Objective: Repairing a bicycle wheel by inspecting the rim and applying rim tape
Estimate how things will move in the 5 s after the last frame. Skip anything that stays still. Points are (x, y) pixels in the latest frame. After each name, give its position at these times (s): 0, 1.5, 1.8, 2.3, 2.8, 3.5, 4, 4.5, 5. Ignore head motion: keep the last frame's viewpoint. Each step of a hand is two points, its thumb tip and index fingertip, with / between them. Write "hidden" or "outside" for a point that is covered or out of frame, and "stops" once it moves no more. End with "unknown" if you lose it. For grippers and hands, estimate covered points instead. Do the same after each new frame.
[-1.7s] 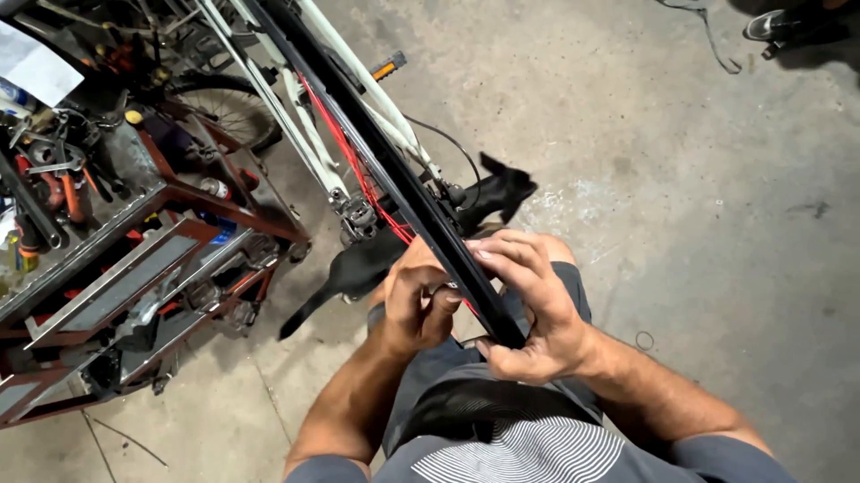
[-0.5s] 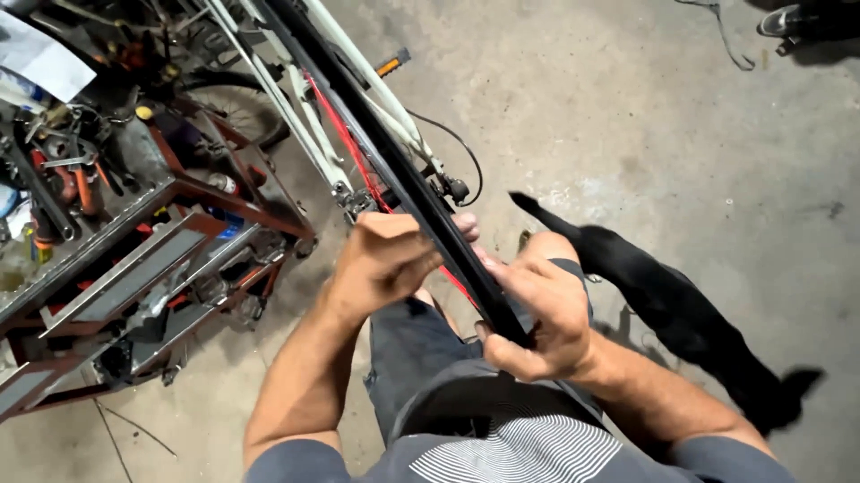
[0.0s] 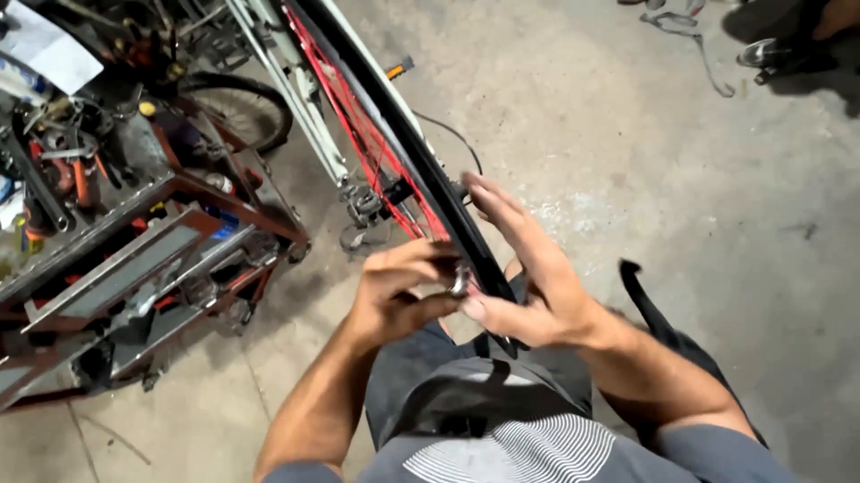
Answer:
small silver spoke wrench: (460, 280) hidden (447, 258) (447, 268) (448, 279) hidden hidden (448, 265) (473, 283)
left hand: (472, 303)/(456, 288) (459, 269)/(474, 234) (458, 268)/(459, 239) (476, 275)/(467, 240) (458, 304)/(434, 273) (482, 274)/(463, 259) (464, 251)/(470, 229) (461, 282)/(474, 218) (474, 269)/(489, 253)
right hand: (465, 313)/(470, 191) (464, 304)/(480, 241) (465, 302)/(480, 223) (466, 314)/(476, 257) (454, 291)/(455, 216) (472, 309)/(487, 225) (471, 320)/(486, 254) (479, 269)/(463, 238) (512, 324)/(484, 289)

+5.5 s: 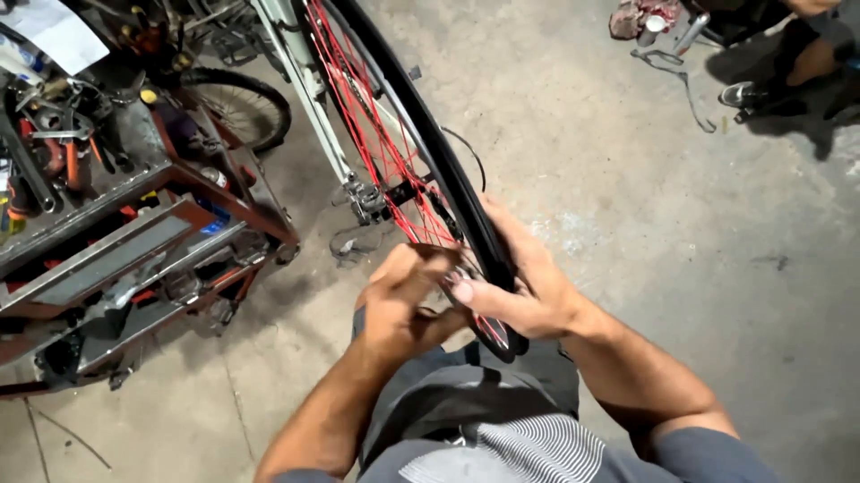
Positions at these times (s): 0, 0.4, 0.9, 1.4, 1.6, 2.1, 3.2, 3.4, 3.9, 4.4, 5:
black bicycle wheel with red spokes: (400, 177) (412, 167) (414, 160) (407, 161) (410, 158) (410, 161) (394, 171) (404, 172) (414, 163) (413, 174) (403, 179)
small silver spoke wrench: (457, 279) (449, 240) (450, 242) (452, 244) (452, 239) hidden (440, 215) (452, 223) (454, 252) (472, 243) (444, 254)
left hand: (471, 300)/(450, 256) (461, 252)/(438, 225) (470, 258)/(458, 233) (456, 257)/(461, 228) (447, 245)/(463, 227) (478, 261)/(472, 228) (458, 235)/(427, 208) (465, 241)/(442, 218) (464, 258)/(461, 238) (465, 244)/(470, 229) (441, 263)/(462, 234)
right hand: (453, 294)/(456, 199) (467, 319)/(470, 233) (469, 310)/(467, 229) (470, 308)/(487, 229) (463, 312)/(479, 227) (473, 309)/(502, 230) (442, 292)/(435, 192) (461, 299)/(459, 212) (468, 312)/(473, 222) (507, 297)/(494, 244) (469, 262)/(472, 245)

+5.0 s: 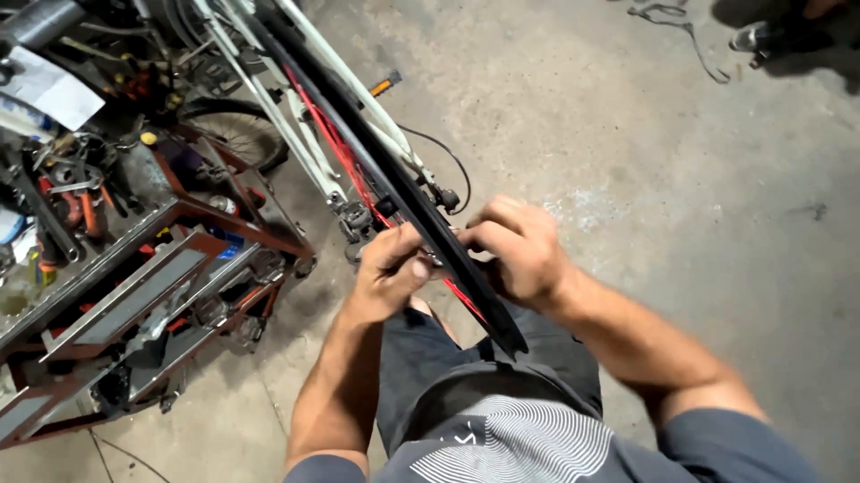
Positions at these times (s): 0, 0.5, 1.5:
small silver spoke wrench: (433, 258) (456, 264) (436, 245)
left hand: (431, 267)/(450, 234) (464, 270)/(461, 242) (451, 261)/(431, 221)
right hand: (455, 264)/(460, 245) (471, 314)/(471, 277) (469, 307)/(452, 230)

